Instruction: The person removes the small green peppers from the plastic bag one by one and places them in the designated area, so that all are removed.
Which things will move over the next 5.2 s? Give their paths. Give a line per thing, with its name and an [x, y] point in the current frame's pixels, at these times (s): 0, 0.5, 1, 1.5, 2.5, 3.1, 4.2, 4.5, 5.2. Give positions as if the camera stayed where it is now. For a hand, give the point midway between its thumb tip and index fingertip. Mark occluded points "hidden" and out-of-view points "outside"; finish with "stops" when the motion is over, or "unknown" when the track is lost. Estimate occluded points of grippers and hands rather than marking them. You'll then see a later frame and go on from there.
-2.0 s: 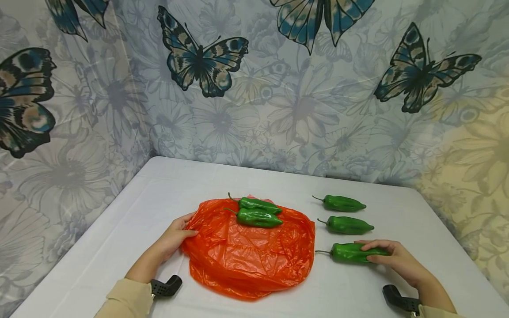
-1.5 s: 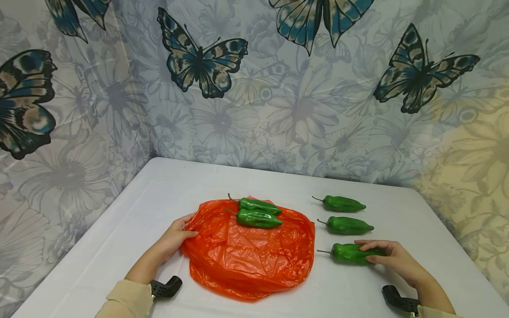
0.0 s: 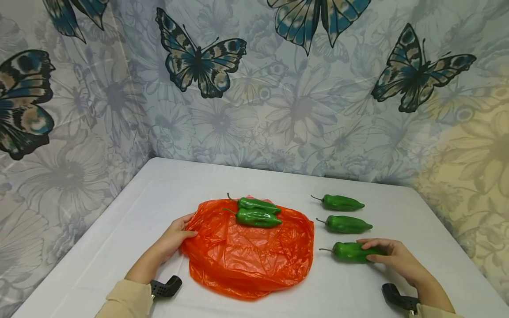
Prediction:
right hand: [371, 254] [371, 252] [365, 236] [348, 218] [298, 194] [281, 192] [266, 214] [265, 218] [263, 223]

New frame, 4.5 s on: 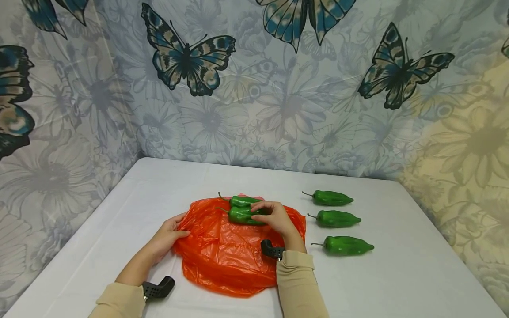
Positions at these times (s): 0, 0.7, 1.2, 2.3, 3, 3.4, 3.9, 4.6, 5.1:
green pepper: [251, 216] [248, 219] [248, 219] [249, 214] [264, 212] [278, 217] [307, 226] [331, 247] [343, 261]
right hand: [258, 215] [256, 220] [256, 221] [259, 214] [274, 213] [289, 217] [319, 226] [343, 247] [357, 261]

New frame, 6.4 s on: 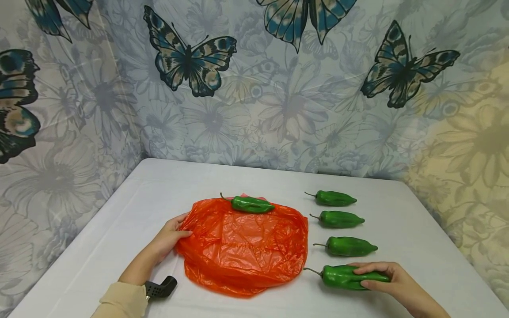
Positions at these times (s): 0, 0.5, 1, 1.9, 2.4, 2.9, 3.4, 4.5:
right hand: [366, 278] [371, 279] [371, 281] [370, 277] [369, 275] [372, 267] [369, 260] [365, 234]

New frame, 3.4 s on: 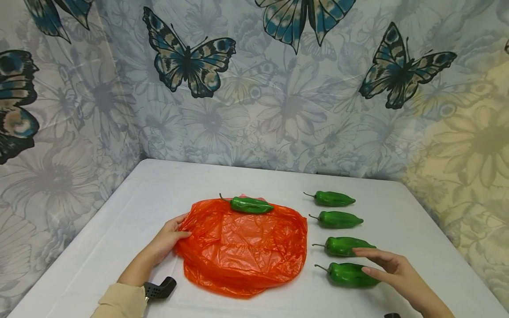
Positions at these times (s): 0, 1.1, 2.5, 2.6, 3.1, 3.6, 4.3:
right hand: [368, 260] [363, 234] [282, 174] [279, 176] [269, 191] [263, 200] [260, 206]

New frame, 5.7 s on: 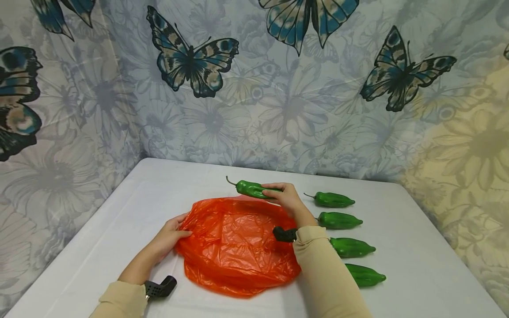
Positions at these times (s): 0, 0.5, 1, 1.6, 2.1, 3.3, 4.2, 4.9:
green pepper: [258, 191] [263, 188] [285, 198] [312, 222] [340, 255] [367, 306] stops
right hand: [269, 190] [275, 186] [298, 196] [323, 222] [353, 254] [382, 306] stops

